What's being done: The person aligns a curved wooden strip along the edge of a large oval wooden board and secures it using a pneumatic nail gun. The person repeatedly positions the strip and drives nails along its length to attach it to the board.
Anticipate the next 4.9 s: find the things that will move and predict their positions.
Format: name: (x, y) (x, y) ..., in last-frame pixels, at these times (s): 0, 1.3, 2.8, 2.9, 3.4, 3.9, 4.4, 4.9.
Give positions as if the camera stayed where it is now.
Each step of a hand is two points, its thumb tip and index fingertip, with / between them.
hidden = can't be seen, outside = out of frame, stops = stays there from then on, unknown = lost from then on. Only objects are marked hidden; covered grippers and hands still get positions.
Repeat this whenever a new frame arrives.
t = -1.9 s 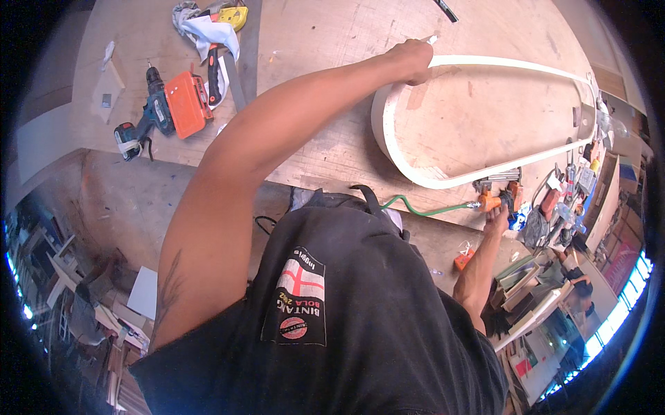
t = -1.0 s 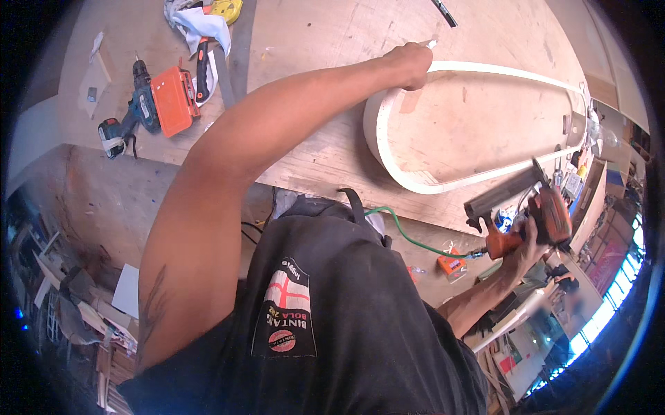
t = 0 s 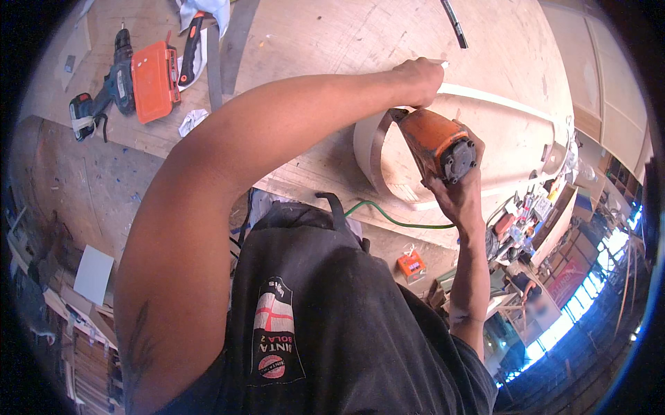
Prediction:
orange pneumatic nail gun: (434, 145) (437, 142) (459, 175) (484, 210) (438, 221) (434, 217) (438, 222) (438, 222)
left hand: (417, 97)/(423, 80) (421, 96)/(435, 67) (417, 97)/(435, 70) (416, 100)/(429, 76) (399, 93)/(405, 72) (400, 97)/(412, 73) (407, 102)/(405, 69) (386, 120)/(380, 94)
right hand: (431, 175)/(458, 124) (428, 174)/(457, 126) (448, 191)/(469, 171) (473, 217)/(485, 208) (450, 225)/(441, 218) (439, 219)/(434, 224) (419, 96)/(420, 67) (422, 95)/(418, 75)

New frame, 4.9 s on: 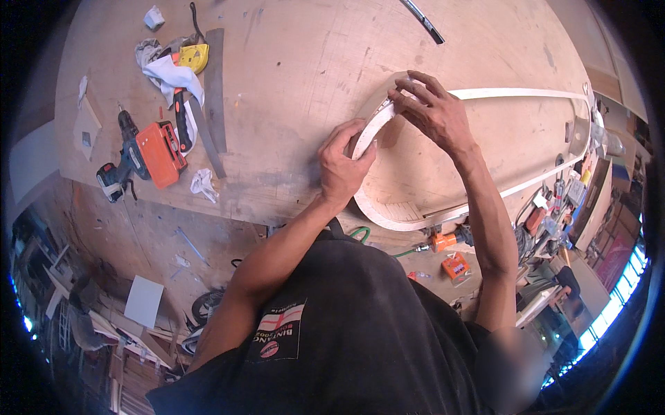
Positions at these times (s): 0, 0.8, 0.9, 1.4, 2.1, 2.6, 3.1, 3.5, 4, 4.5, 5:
orange pneumatic nail gun: (447, 237) (447, 237) (447, 237) (447, 237) (447, 237) (447, 237) (453, 227) (474, 257) (478, 185) (435, 148) (436, 147)
left hand: (371, 145)/(359, 121) (371, 143)/(364, 123) (371, 143)/(364, 123) (369, 143)/(362, 123) (388, 112)/(381, 90) (386, 111)/(380, 83) (384, 111)/(379, 86) (388, 110)/(384, 86) (392, 113)/(391, 85) (395, 108)/(405, 79) (397, 106)/(410, 74)
right hand: (404, 110)/(392, 92) (405, 112)/(398, 97) (404, 111)/(398, 97) (403, 110)/(400, 99) (401, 108)/(400, 97) (431, 119)/(441, 97) (457, 230)/(445, 230) (475, 264)/(476, 262) (462, 205)/(466, 191) (421, 170)/(427, 157) (423, 180)/(428, 158)

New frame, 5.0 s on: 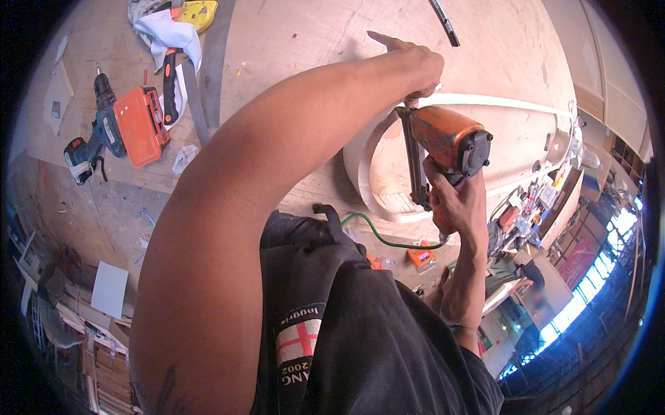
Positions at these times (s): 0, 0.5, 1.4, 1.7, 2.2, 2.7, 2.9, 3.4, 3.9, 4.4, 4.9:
orange pneumatic nail gun: (445, 145) (440, 151) (436, 158) (434, 155) (432, 160) (428, 158) (430, 159) (442, 179) (447, 235) (430, 211) (433, 216)
oval bent wooden frame: (468, 153) (467, 153) (469, 154) (468, 154) (470, 155) (469, 154) (467, 153) (471, 157) (478, 157) (481, 153) (486, 154)
left hand: (407, 99)/(421, 69) (406, 103)/(418, 74) (405, 106)/(411, 77) (407, 105)/(412, 73) (409, 106)/(409, 78) (407, 105)/(407, 81) (407, 106)/(405, 82) (406, 107)/(408, 77) (398, 103)/(392, 83) (395, 102)/(388, 89) (399, 111)/(397, 100)
right hand: (431, 176)/(435, 155) (428, 183)/(429, 160) (426, 188)/(425, 177) (424, 184)/(425, 175) (421, 190)/(421, 177) (415, 188)/(419, 174) (418, 189)/(419, 179) (430, 203)/(434, 191) (460, 238)/(458, 229) (438, 214)/(424, 220) (444, 220)/(436, 236)

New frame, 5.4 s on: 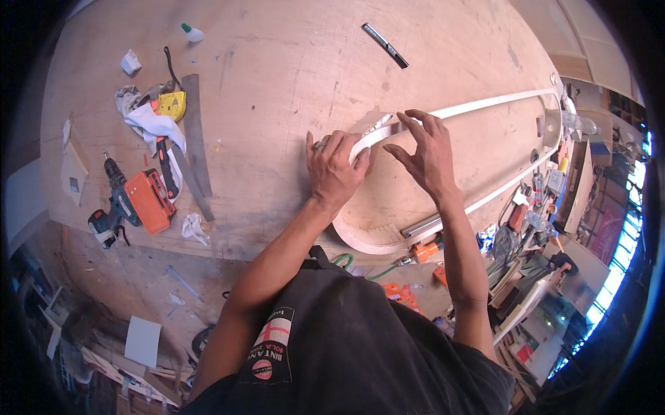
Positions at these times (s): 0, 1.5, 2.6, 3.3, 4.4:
oval bent wooden frame: (455, 166) (458, 167) (462, 168) (444, 162) (429, 133)
white cigarette: hidden (430, 136) hidden (459, 261) (438, 267)
left hand: (364, 152)/(359, 139) (367, 149)/(361, 138) (359, 141)/(344, 123) (352, 129)/(335, 111) (335, 111)/(320, 91)
right hand: (391, 146)/(402, 115) (425, 151)/(426, 131) (341, 127)/(361, 91) (449, 273)/(456, 258) (431, 278)/(436, 264)

